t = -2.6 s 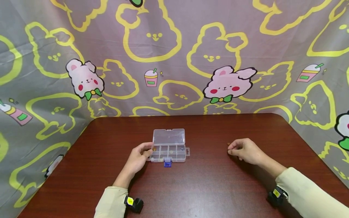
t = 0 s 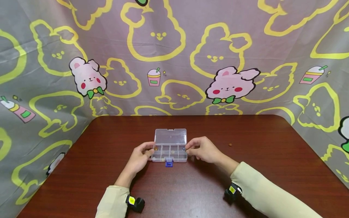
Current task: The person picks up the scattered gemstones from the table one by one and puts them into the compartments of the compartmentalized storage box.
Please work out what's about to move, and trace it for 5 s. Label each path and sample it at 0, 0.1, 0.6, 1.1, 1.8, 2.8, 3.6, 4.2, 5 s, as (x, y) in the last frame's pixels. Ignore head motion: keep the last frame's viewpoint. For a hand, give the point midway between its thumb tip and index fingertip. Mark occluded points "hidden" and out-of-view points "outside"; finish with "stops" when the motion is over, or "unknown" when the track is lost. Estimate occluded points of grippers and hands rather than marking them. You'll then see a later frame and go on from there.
small dark olive gemstone: (186, 150) (184, 151) (178, 151) (174, 152) (175, 158) stops
right hand: (186, 152) (184, 152) (178, 153) (174, 154) (178, 152) (209, 147) (230, 144) stops

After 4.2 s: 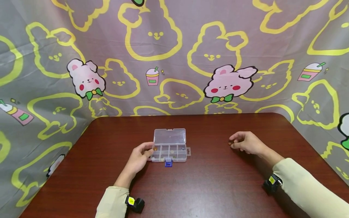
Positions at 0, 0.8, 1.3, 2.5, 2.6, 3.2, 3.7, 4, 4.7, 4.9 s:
small amber gemstone: (230, 144) (228, 143) (229, 143) (208, 146) (205, 146) (194, 149) (186, 150) (183, 150) (181, 156) (181, 156)
right hand: (231, 144) (229, 145) (229, 145) (209, 147) (207, 147) (195, 151) (187, 151) (184, 152) stops

